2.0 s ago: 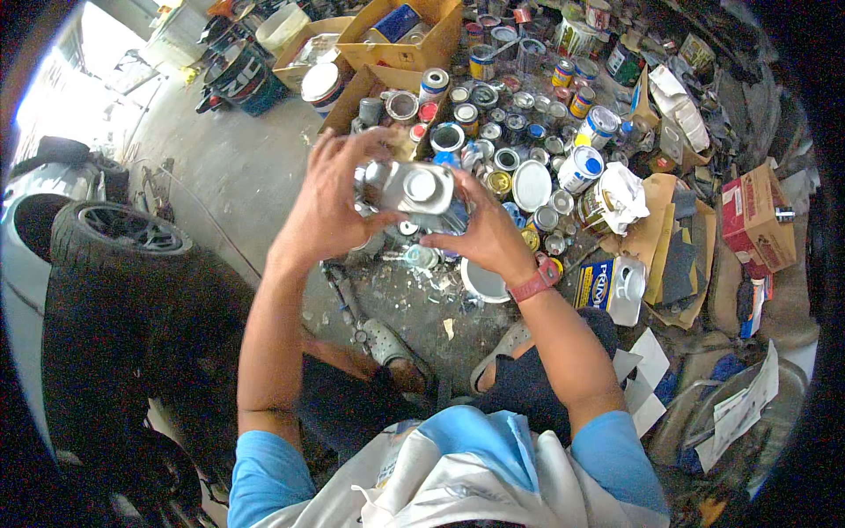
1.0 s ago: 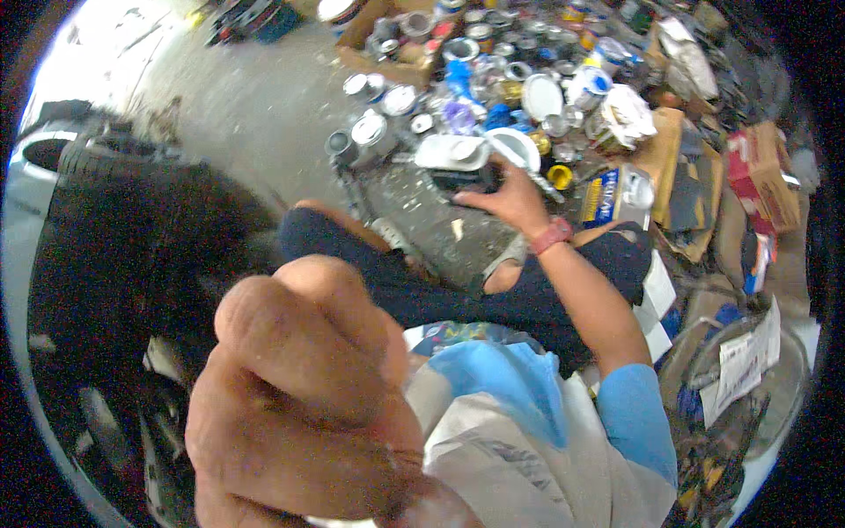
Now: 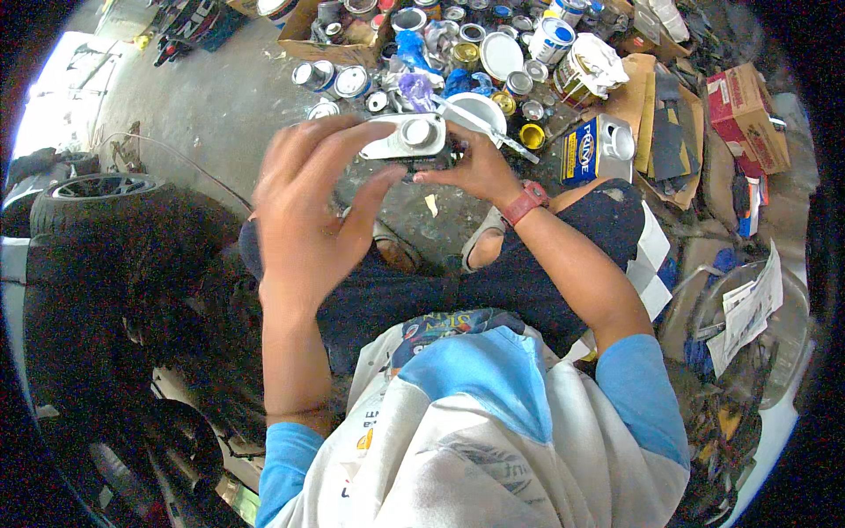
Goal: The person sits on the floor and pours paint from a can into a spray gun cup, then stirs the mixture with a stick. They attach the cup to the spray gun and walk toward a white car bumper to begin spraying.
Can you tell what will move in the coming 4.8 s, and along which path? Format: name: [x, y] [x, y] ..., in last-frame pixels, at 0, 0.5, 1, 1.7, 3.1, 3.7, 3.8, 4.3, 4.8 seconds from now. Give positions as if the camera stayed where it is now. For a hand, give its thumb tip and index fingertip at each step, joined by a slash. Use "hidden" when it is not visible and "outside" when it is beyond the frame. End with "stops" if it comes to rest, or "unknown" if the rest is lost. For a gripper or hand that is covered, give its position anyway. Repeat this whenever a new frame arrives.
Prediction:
rectangular green metal can: [412, 143] [403, 170] [397, 152] [397, 195] [392, 187] [388, 191] [391, 191] [385, 197] [383, 191]
left hand: [381, 177]/[376, 127] [392, 176]/[394, 146] outside/[513, 502] [391, 220]/[368, 175] [397, 199]/[369, 182] [391, 203]/[371, 184] [391, 205]/[373, 186] [389, 207]/[375, 183] [397, 202]/[381, 171]
right hand: [420, 181]/[432, 131] [410, 202]/[416, 149] [413, 190]/[427, 134] [415, 225]/[406, 169] [440, 162]/[447, 88] [433, 151]/[456, 81] [430, 150]/[455, 81] [438, 167]/[450, 89] [389, 126]/[415, 52]

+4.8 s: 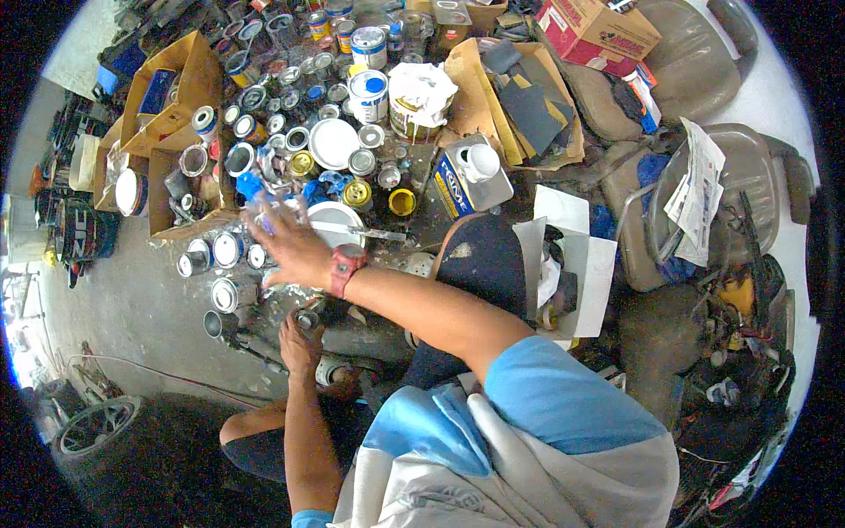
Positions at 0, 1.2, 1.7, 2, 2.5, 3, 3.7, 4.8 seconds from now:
rectangular green metal can: [306, 323] [303, 333] [303, 333] [303, 333] [303, 333] [303, 333] [325, 317] [243, 299]
spray gun with metal cup: [220, 329] [220, 329] [220, 329] [220, 329] [220, 329] [220, 329] [236, 326] [160, 313]
right hand: [268, 287]/[246, 213] [322, 342]/[291, 303] [325, 333]/[296, 294] [328, 330]/[299, 296] [338, 318]/[314, 286] [336, 315]/[309, 282] [352, 317]/[325, 289] [265, 320]/[254, 277]

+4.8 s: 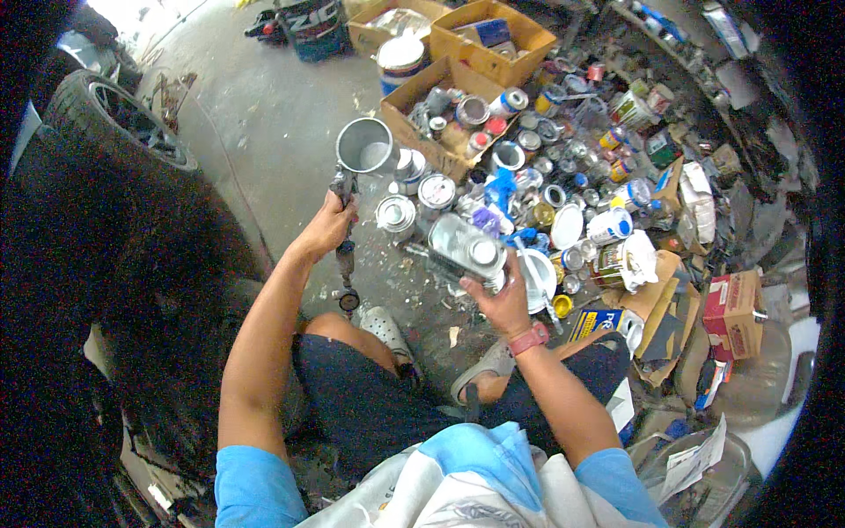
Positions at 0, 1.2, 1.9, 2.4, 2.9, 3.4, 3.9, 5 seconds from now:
rectangular green metal can: [466, 251] [554, 249] [533, 246] [528, 245] [536, 243] [549, 245] [545, 247] [542, 244]
spray gun with metal cup: [358, 158] [497, 237] stops
left hand: [357, 203]/[350, 199] [451, 260]/[444, 244] [456, 262]/[448, 243] stops
right hand: [463, 282]/[490, 249] [567, 274]/[575, 229] [559, 267]/[554, 226] [555, 263]/[551, 225] [559, 267]/[554, 216] [577, 267]/[565, 220] stops

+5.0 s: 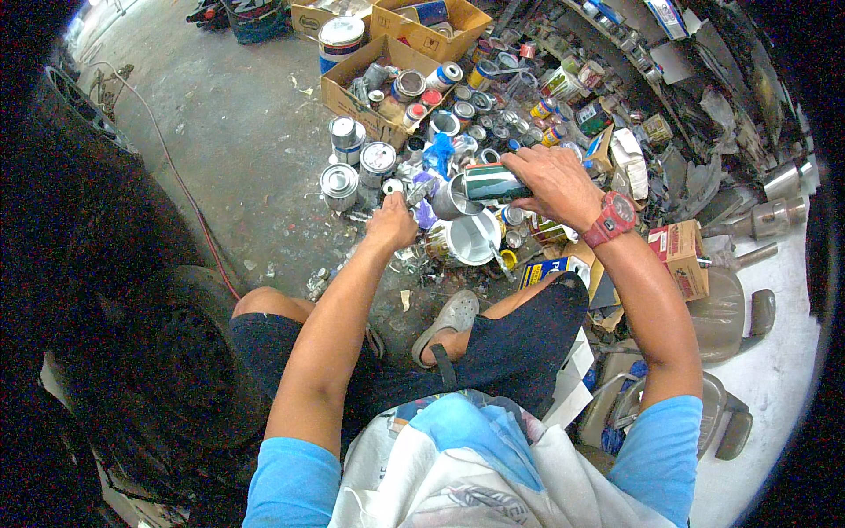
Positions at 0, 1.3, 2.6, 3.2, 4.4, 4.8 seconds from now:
rectangular green metal can: [494, 182] [492, 183] [503, 184] [518, 187] [522, 195] [518, 195]
right hand: [522, 203]/[507, 162] [520, 198]/[509, 166] [525, 207]/[515, 165] [529, 211]/[533, 170] [533, 221]/[541, 181] [533, 218]/[535, 177]

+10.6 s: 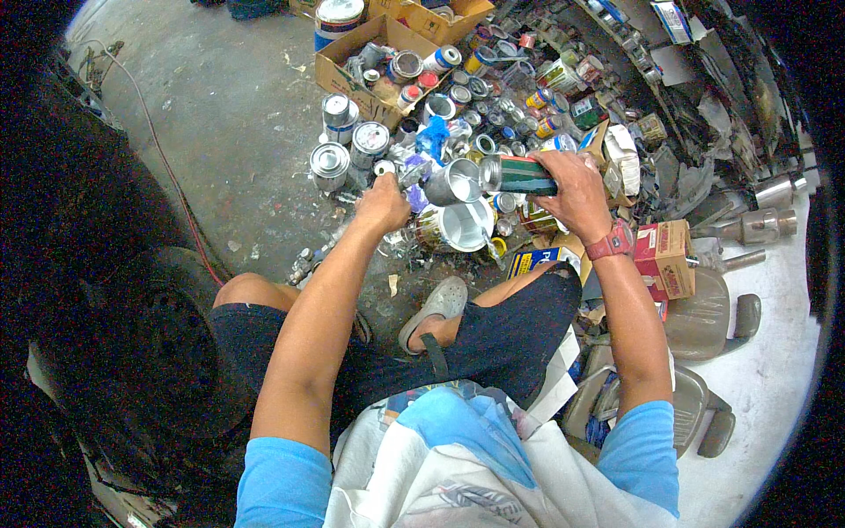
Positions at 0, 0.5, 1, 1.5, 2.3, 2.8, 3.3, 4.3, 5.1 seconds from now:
rectangular green metal can: [520, 176] [519, 174] [518, 173] [516, 174] [484, 148] [377, 173] [362, 207] [361, 209] [360, 182]
spray gun with metal cup: [444, 183] [443, 183] [442, 183] [445, 182] [410, 142] [301, 118] [288, 162] [283, 190] [286, 197]
left hand: [401, 198]/[389, 183] [401, 198]/[388, 183] [401, 197]/[387, 184] [402, 199]/[389, 185] [369, 168]/[355, 157] [284, 154]/[276, 160] [283, 191]/[270, 191] [280, 210]/[264, 211] [288, 222]/[272, 221]
right hand: [538, 197]/[534, 156] [537, 195]/[533, 154] [537, 194]/[532, 154] [537, 196]/[534, 157] [479, 161]/[507, 140] [363, 183]/[395, 173] [346, 211]/[377, 211] [339, 218]/[373, 217] [373, 110]/[380, 104]

